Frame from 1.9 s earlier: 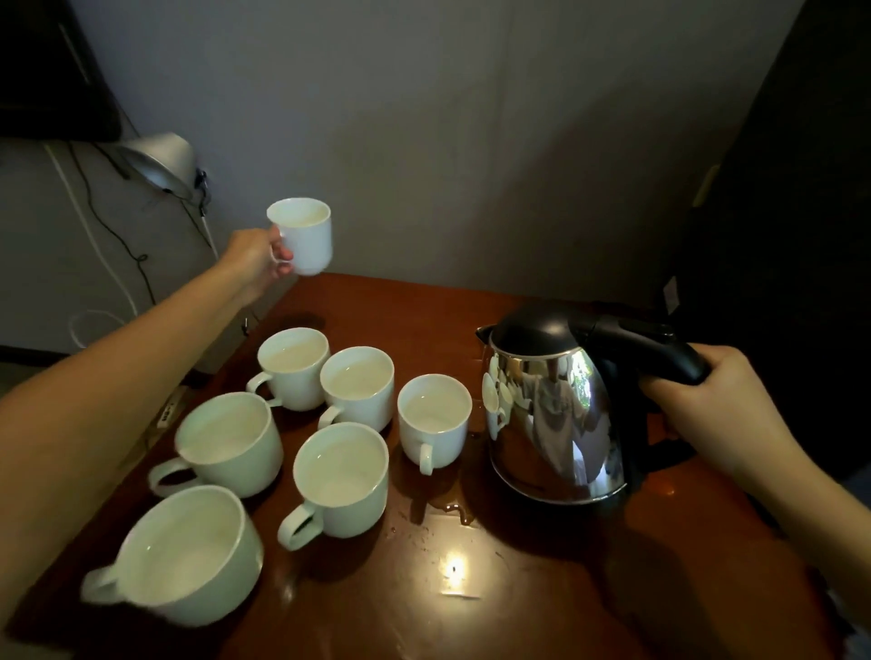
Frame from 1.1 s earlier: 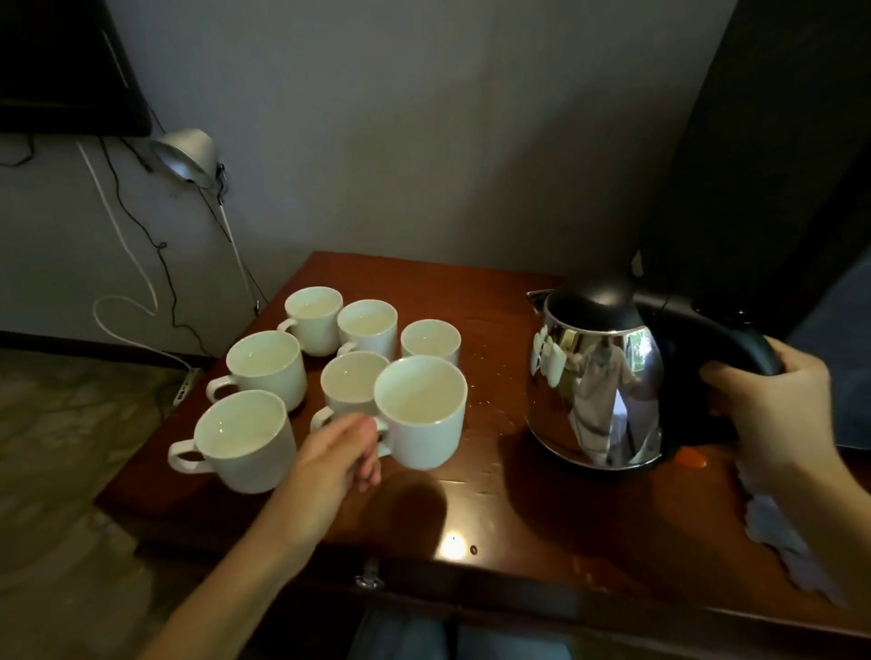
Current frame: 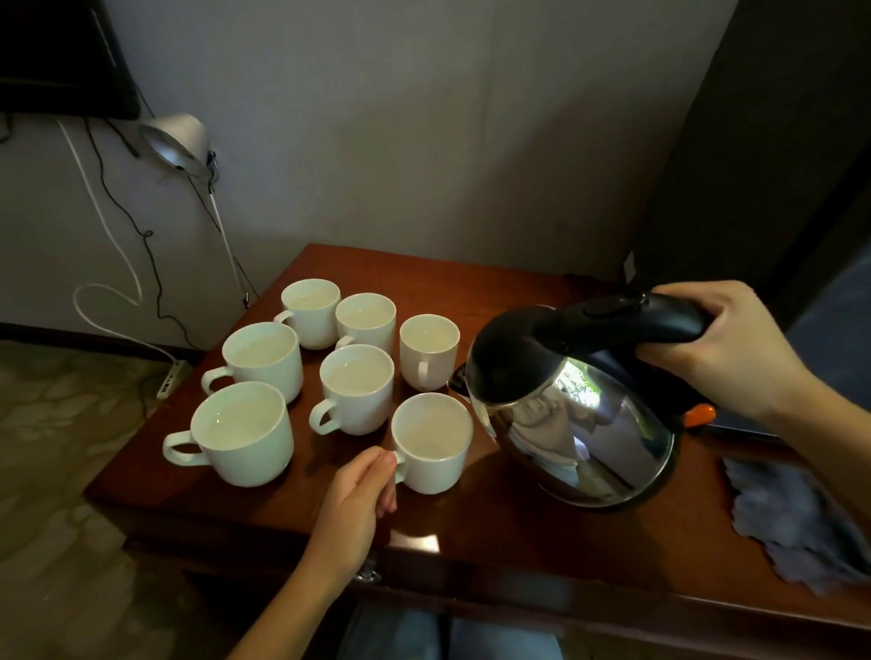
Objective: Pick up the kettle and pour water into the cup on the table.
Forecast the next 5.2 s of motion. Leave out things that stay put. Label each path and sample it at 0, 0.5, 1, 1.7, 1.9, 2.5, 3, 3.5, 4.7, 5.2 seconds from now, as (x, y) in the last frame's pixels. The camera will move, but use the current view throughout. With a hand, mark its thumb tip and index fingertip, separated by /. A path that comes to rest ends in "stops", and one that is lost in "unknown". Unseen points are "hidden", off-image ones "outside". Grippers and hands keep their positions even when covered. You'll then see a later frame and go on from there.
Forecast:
steel electric kettle with black handle: (578, 406) (573, 389) (560, 371) (545, 356) (547, 357) (546, 360) (546, 357) (544, 357) (538, 354) (536, 351)
right hand: (628, 348)/(625, 336) (585, 314)/(593, 307) (555, 291)/(565, 288) (519, 285)/(524, 279) (510, 290)/(515, 282) (509, 288)/(521, 280) (500, 284)/(502, 280) (497, 282)/(505, 277) (476, 279)/(468, 280) (472, 279)/(469, 278)

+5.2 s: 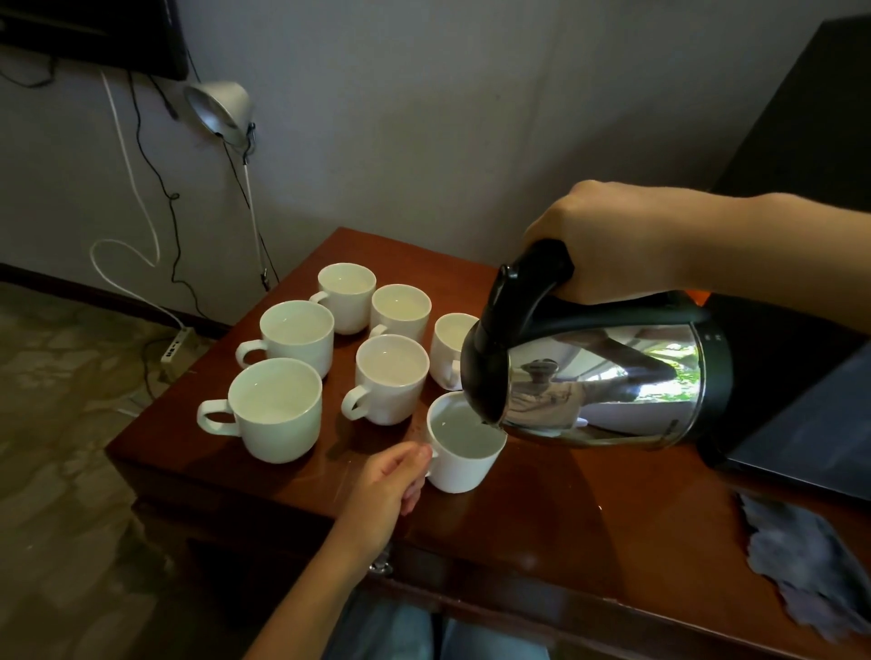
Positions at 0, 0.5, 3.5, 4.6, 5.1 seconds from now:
steel electric kettle with black handle: (599, 365) (592, 365) hidden (588, 357) (654, 372)
white ceramic mug: (465, 442) (467, 441) (470, 435) (467, 434) (446, 433)
left hand: (426, 447)/(414, 487) (426, 446)/(411, 488) (429, 441)/(412, 484) (432, 445)/(414, 445) (534, 396)/(508, 331)

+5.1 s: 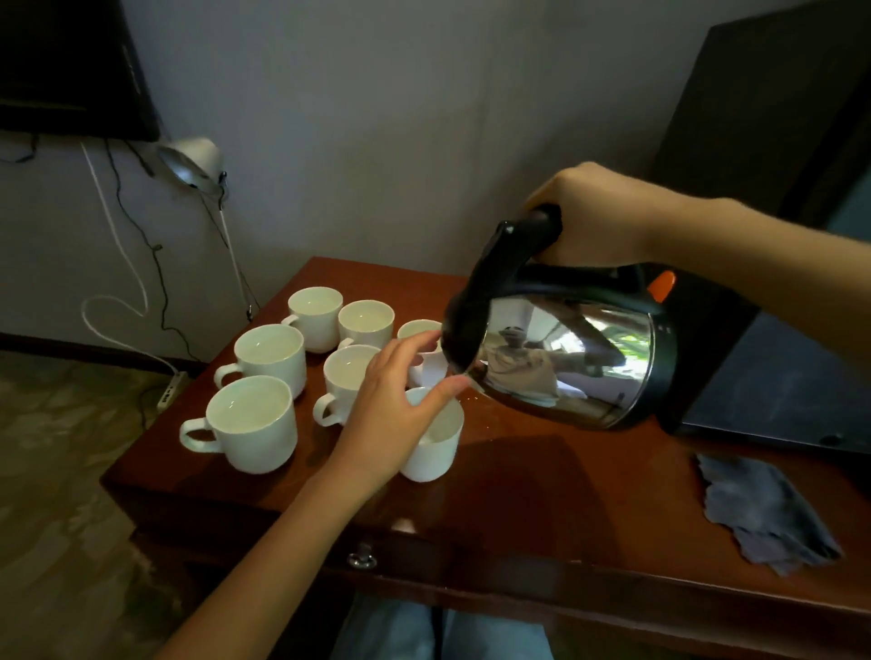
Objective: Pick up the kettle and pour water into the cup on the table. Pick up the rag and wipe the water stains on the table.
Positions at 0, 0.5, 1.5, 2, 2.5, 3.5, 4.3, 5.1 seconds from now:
steel electric kettle with black handle: (561, 340) (618, 321) (614, 259) (603, 287) stops
dark gray rag: (766, 512) (766, 512) (766, 512) (766, 512) (766, 512) (766, 512) (704, 488) (588, 368)
left hand: (463, 374)/(443, 323) (557, 254)/(566, 224) (560, 276)/(563, 248) (550, 304)/(558, 275) (549, 310)/(556, 278) (476, 344)/(487, 339) (390, 424)/(402, 448) (426, 394)/(410, 350)
right hand: (534, 249)/(527, 245) (675, 251)/(681, 245) (659, 236)/(676, 235) (643, 270)/(653, 269) (645, 278)/(655, 278) (580, 413)/(587, 368) (662, 498)/(667, 450) (611, 343)/(602, 320)

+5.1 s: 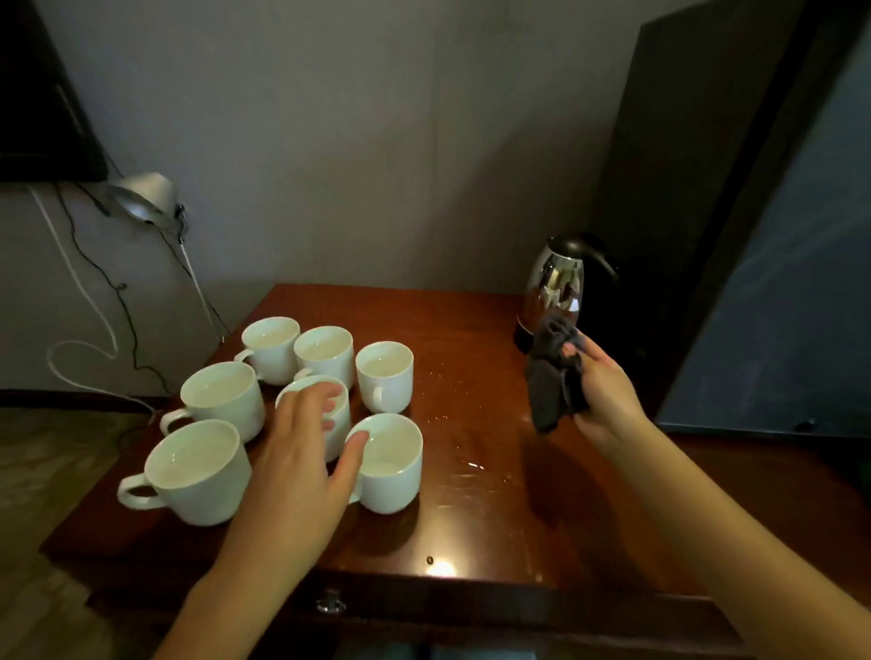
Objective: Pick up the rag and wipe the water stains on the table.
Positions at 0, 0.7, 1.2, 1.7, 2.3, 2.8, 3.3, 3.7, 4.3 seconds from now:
dark gray rag: (555, 374) (373, 258) (389, 320) (423, 341) (400, 351) (295, 329) (391, 314) (313, 305) (281, 296)
left hand: (367, 430)/(346, 384) (389, 258)/(380, 253) (380, 314)/(400, 298) (400, 325)/(433, 319) (369, 332)/(406, 335) (313, 319)/(298, 317) (380, 305)/(394, 291) (321, 305)/(327, 290) (285, 296)/(284, 294)
right hand: (567, 351)/(556, 328) (479, 306)/(479, 282) (464, 335)/(468, 311) (466, 331)/(461, 318) (466, 333)/(459, 317) stops

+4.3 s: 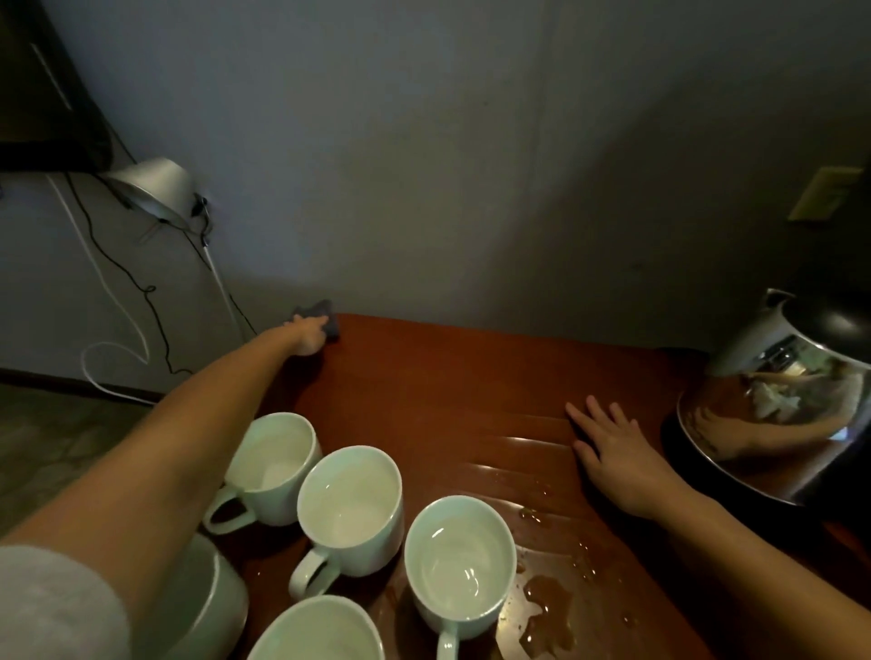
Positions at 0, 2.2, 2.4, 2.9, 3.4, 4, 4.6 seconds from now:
dark gray rag: (317, 321) (338, 393) (329, 399) (203, 427) (150, 331) outside outside
left hand: (318, 332)/(319, 326) (304, 408)/(321, 400) (296, 400)/(325, 399) (202, 422)/(235, 436) (80, 304)/(128, 260) outside outside
right hand: (574, 435)/(570, 395) (575, 440)/(569, 399) (574, 441)/(568, 400) (574, 442)/(569, 401) (519, 449)/(540, 354) outside outside

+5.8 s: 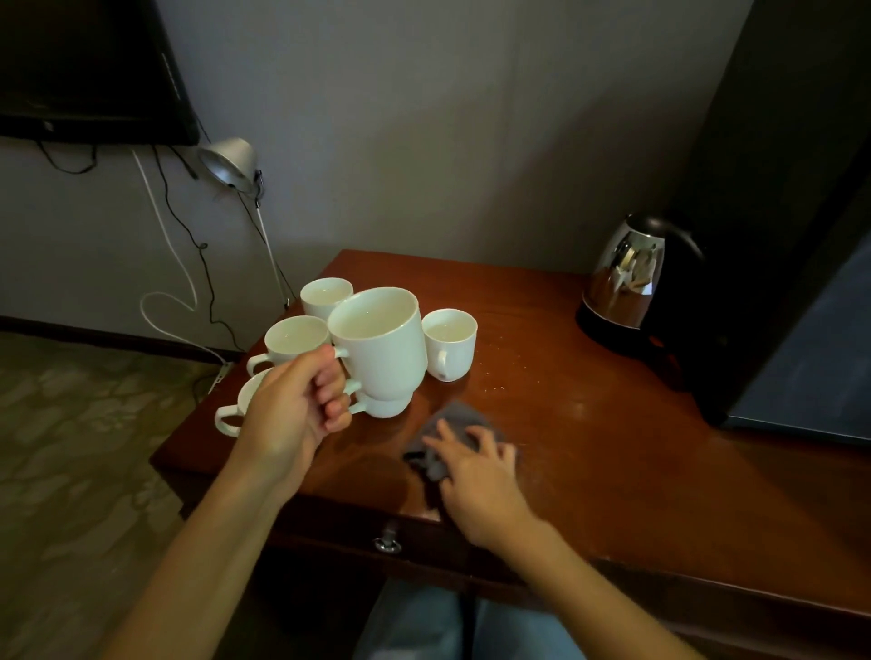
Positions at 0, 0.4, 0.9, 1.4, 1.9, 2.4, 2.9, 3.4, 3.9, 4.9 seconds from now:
white ceramic mug: (380, 342) (380, 312) (391, 227) (364, 214) (355, 235) stops
white ceramic mug: (449, 343) (449, 343) (449, 343) (449, 343) (449, 343) (449, 343) (449, 343) (449, 343) (448, 342) (431, 260)
dark gray rag: (453, 441) (557, 427) (538, 350) (526, 336) (521, 334) (520, 332) (522, 332) (533, 395) (544, 438) (517, 343)
left hand: (331, 346)/(325, 385) (333, 312)/(328, 347) (360, 225)/(352, 237) (341, 217)/(339, 221) (335, 241)/(334, 244) (334, 243)/(334, 246) (336, 231)/(320, 246) (434, 328)/(441, 309) (458, 351)/(456, 357) (403, 250)/(400, 274)
right hand: (446, 474)/(424, 427) (552, 447)/(526, 410) (530, 364)/(514, 339) (516, 348)/(514, 317) (510, 351)/(496, 319) (507, 348)/(494, 323) (512, 348)/(500, 315) (518, 412)/(511, 367) (534, 459)/(517, 405) (503, 348)/(492, 333)

